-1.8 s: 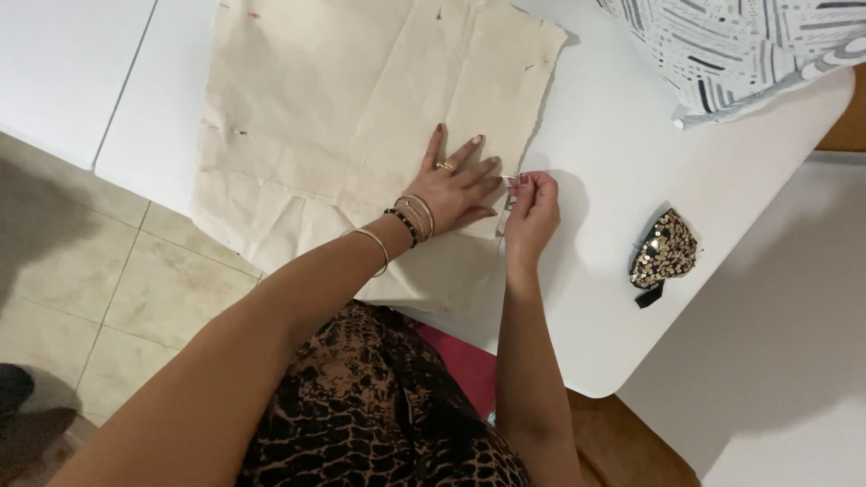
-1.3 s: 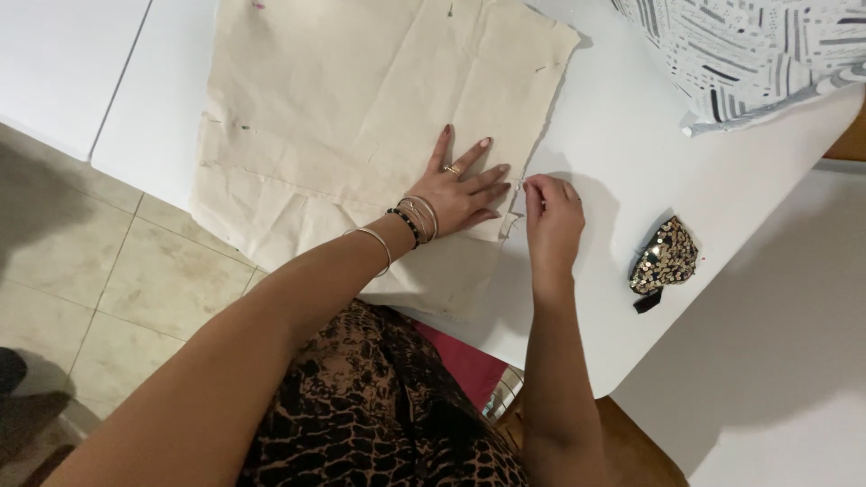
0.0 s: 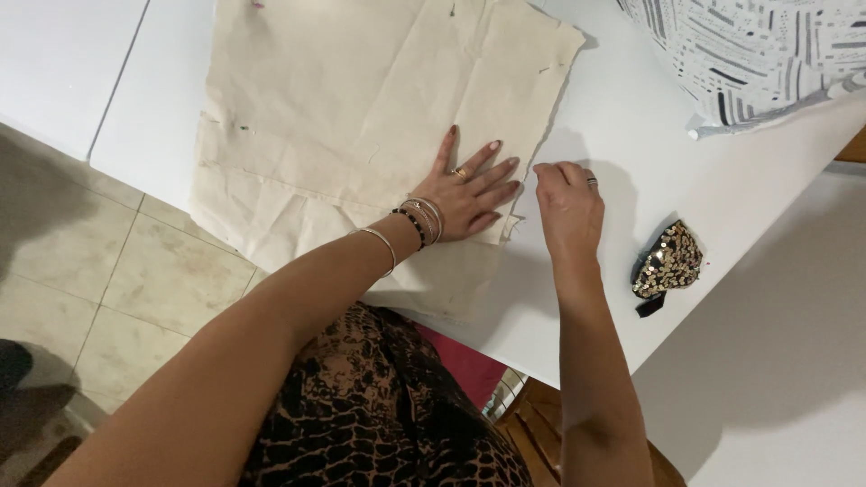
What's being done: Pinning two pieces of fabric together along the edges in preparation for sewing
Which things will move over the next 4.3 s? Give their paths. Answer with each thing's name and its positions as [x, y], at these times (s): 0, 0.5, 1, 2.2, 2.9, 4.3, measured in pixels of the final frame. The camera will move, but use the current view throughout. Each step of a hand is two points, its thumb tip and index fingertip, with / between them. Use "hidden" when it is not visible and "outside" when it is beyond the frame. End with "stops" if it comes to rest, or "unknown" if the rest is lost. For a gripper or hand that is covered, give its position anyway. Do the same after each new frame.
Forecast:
left hand: [501, 214]/[522, 183] [511, 197]/[525, 168] [511, 194]/[525, 169] [509, 190]/[518, 171] [512, 195]/[526, 162] [511, 195]/[520, 172]
right hand: [543, 175]/[540, 170] [545, 166]/[540, 162] [535, 159]/[534, 162] [531, 163]/[527, 160] [549, 166]/[546, 164] [553, 154]/[551, 155]

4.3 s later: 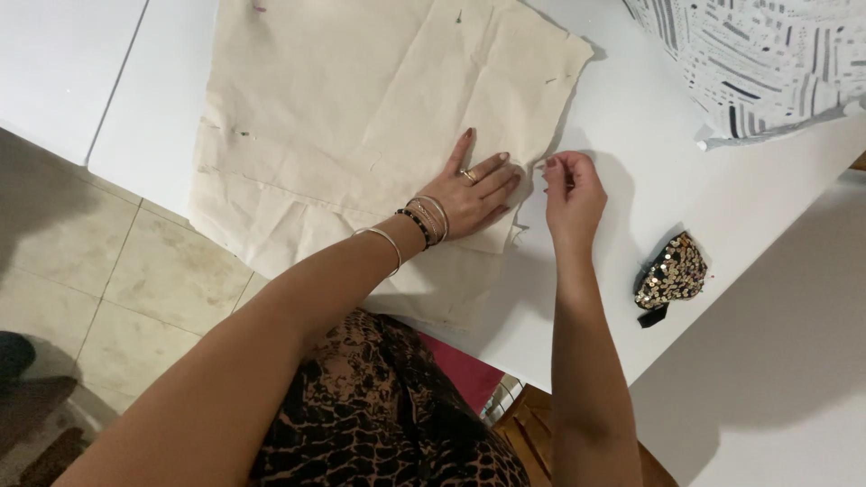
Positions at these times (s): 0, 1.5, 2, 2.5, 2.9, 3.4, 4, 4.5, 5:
small sewing pin: [540, 165] [516, 150] stops
small sewing pin: hidden hidden hidden hidden [670, 251] [655, 268] [500, 221] stops
left hand: [513, 201]/[521, 178] [487, 281]/[502, 229] [476, 301]/[491, 243] [465, 279]/[483, 229] [461, 274]/[489, 229] [454, 298]/[488, 228] [448, 298]/[487, 229] stops
right hand: [555, 160]/[553, 161] [530, 320]/[542, 314] [663, 309]/[666, 301] [670, 256]/[678, 252] [671, 255]/[678, 255] [685, 267]/[676, 262] [511, 216]/[509, 217] [502, 223]/[505, 221] [503, 218]/[505, 220]

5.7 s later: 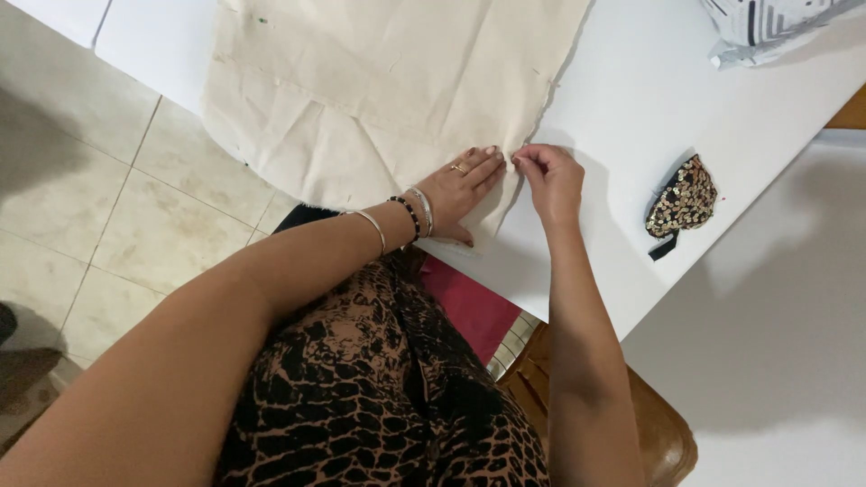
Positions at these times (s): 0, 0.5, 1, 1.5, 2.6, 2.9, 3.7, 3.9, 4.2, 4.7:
cream fabric pieces: [388, 65] [389, 65] [400, 57] [429, 29] [429, 29] [429, 29] [429, 29] [429, 29] [429, 29] [441, 52]
small sewing pin: [514, 158] [520, 152] [530, 151] [547, 174] stops
left hand: [464, 248]/[503, 167] [463, 247]/[502, 168] [477, 239]/[514, 165] [484, 239]/[523, 170] [431, 24]/outside outside outside [352, 109]/[363, 24] [318, 120]/[324, 43] [280, 152]/[250, 132]
right hand: [518, 159]/[518, 155] [523, 154]/[528, 145] [528, 142]/[535, 145] [557, 131]/[568, 121] [515, 91]/[578, 44] [517, 96]/[580, 51] [526, 83]/[584, 44] [526, 74]/[586, 37] [527, 81]/[588, 43] [477, 249]/[481, 228]

